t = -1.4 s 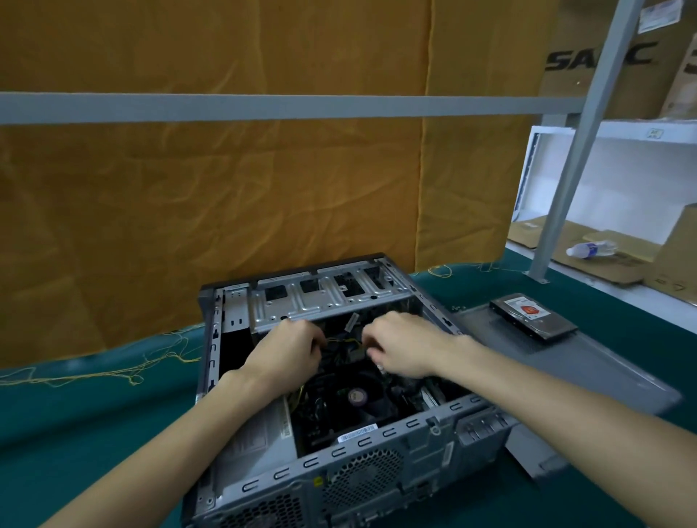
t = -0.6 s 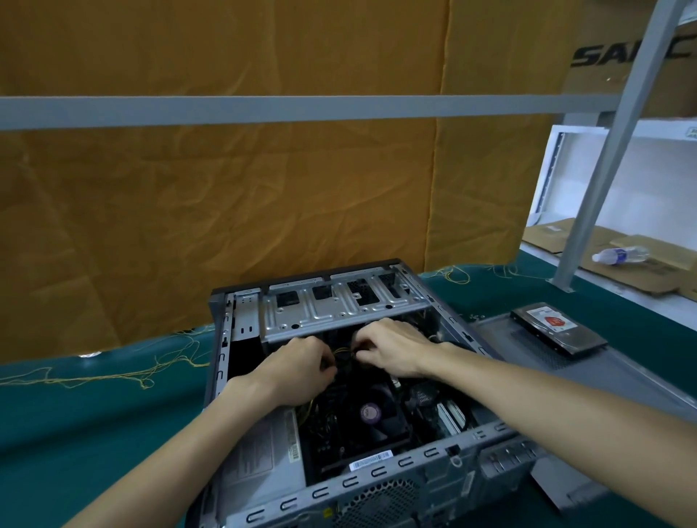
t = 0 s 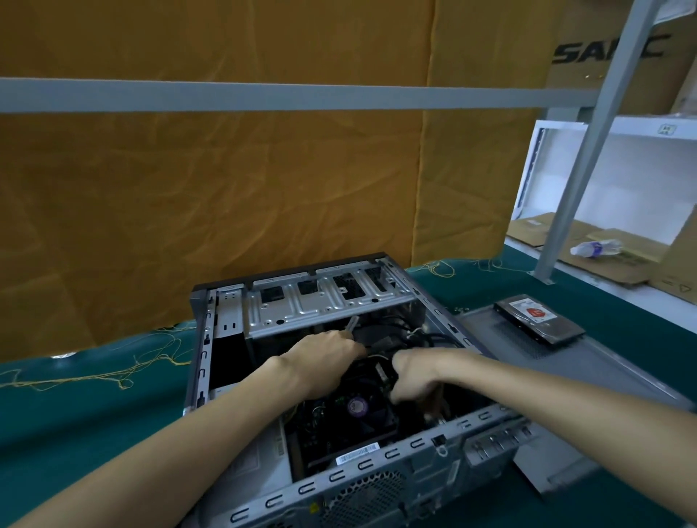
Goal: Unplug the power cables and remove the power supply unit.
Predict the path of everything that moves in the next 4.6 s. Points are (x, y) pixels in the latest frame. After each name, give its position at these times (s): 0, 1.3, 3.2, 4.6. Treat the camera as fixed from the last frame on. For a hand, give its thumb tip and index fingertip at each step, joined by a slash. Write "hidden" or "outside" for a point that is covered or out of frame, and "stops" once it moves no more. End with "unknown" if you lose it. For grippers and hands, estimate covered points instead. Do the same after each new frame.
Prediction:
black SATA power cable with white tag: (372, 359) (334, 275) (351, 304) (345, 307)
left hand: (334, 358)/(362, 349) (322, 284)/(308, 305) (335, 292)/(321, 315) (333, 293)/(319, 318)
right hand: (394, 397)/(406, 392) (380, 277)/(390, 278) (365, 380)/(360, 371) (374, 380)/(371, 377)

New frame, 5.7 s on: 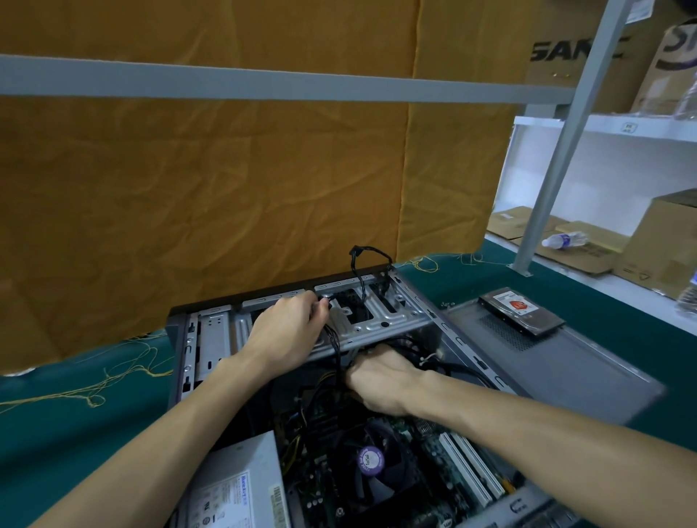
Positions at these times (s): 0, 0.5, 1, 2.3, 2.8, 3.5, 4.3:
black SATA power cable with white tag: (335, 308) (335, 311) (334, 312) (371, 233) (350, 195) (320, 204) (288, 202)
left hand: (325, 295)/(310, 322) (325, 295)/(310, 323) (325, 295)/(310, 322) (362, 212)/(359, 241) (357, 158)/(350, 181) (304, 202)/(317, 215) (293, 168)/(286, 182)
right hand: (371, 378)/(364, 374) (375, 375)/(362, 373) (358, 378)/(357, 375) (372, 225)/(364, 248) (346, 219)/(332, 243) (366, 221)/(356, 217) (351, 237)/(347, 255)

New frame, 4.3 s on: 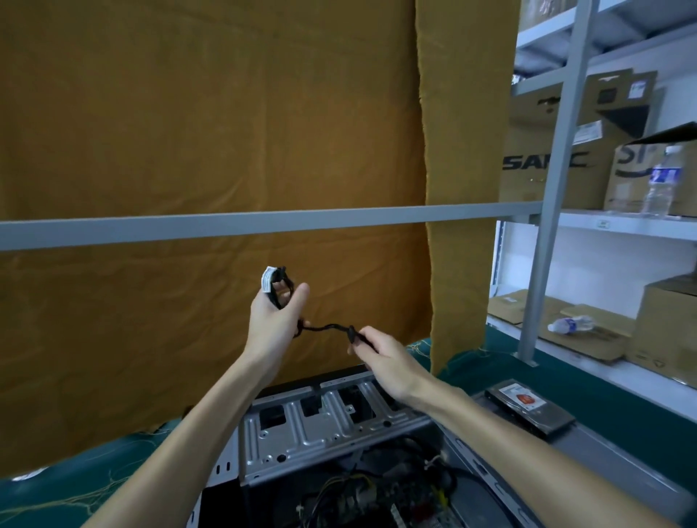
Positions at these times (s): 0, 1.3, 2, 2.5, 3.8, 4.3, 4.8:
black SATA power cable with white tag: (298, 310) (346, 348) (346, 354) (391, 361) (458, 357) (517, 387) (519, 385)
left hand: (304, 284)/(298, 294) (354, 347)/(345, 369) (356, 326)/(342, 339) (380, 330)/(412, 349) (417, 369)/(410, 364) (401, 388)/(402, 367) (402, 387)/(403, 366)
right hand: (353, 339)/(350, 356) (386, 337)/(380, 334) (372, 370)/(369, 370) (395, 342)/(405, 352) (463, 371)/(472, 388) (530, 407)/(529, 395) (520, 391)/(537, 385)

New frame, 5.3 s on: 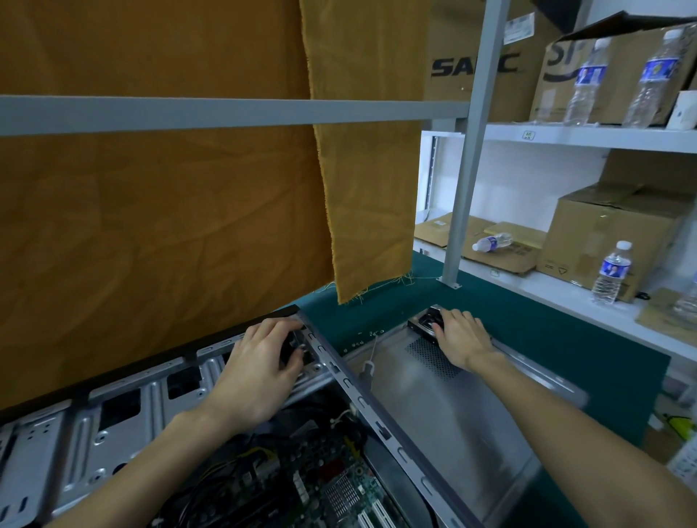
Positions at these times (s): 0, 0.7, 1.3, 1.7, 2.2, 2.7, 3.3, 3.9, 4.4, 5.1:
black SATA power cable with white tag: (432, 318) (427, 321) (442, 330) stops
yellow and black power cable with white connector: (237, 458) (237, 458) hidden hidden hidden hidden hidden hidden hidden (254, 454)
left hand: (300, 343)/(303, 315) (300, 339)/(304, 322) outside unknown
right hand: (434, 320)/(441, 311) (416, 322)/(432, 297) outside outside outside outside outside outside outside (259, 469)/(279, 460)

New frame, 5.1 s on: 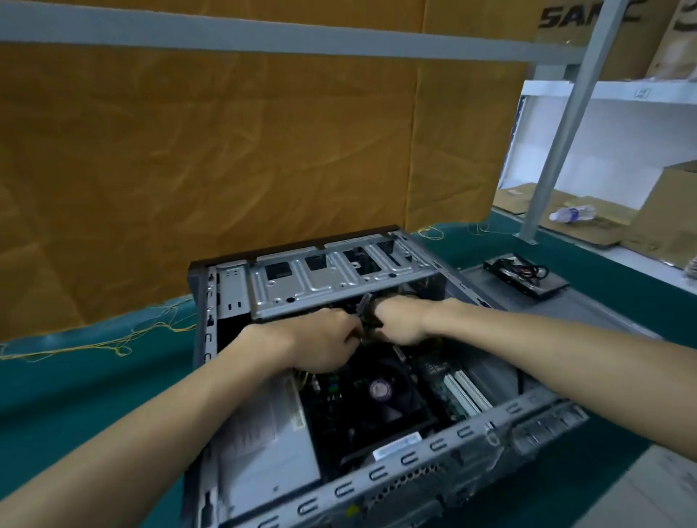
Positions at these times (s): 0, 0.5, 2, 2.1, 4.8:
yellow and black power cable with white connector: (354, 335) (322, 345) (304, 374) (302, 377) (299, 389)
left hand: (355, 339)/(354, 347) (349, 268)/(351, 262) (377, 330)/(367, 329) (374, 323)/(364, 317) (359, 333)/(358, 325)
right hand: (369, 334)/(382, 333) (369, 335)/(374, 331) (407, 234)/(414, 240) (400, 242)/(412, 241) (403, 252)/(416, 247)

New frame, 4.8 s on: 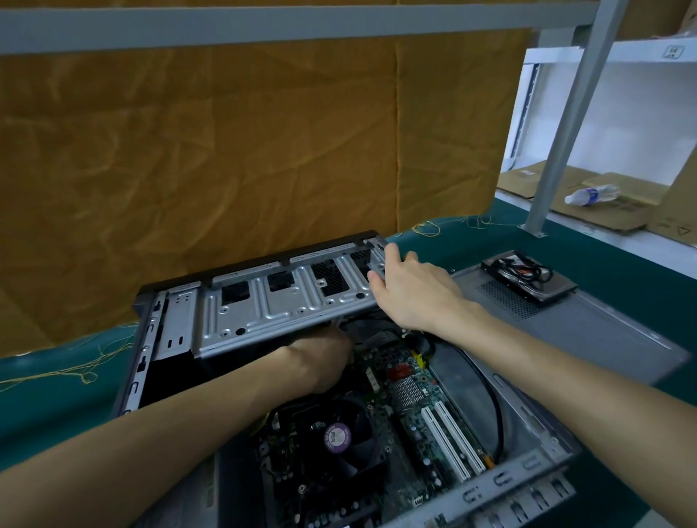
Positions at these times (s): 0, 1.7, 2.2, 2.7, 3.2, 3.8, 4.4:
yellow and black power cable with white connector: (265, 420) hidden hidden hidden (306, 361) (302, 358) (280, 298)
left hand: (331, 355)/(333, 343) (286, 298)/(301, 290) (287, 298)/(302, 291) (286, 299)/(303, 293) (286, 297)/(302, 291) (283, 301)/(301, 295) (288, 313)/(271, 325)

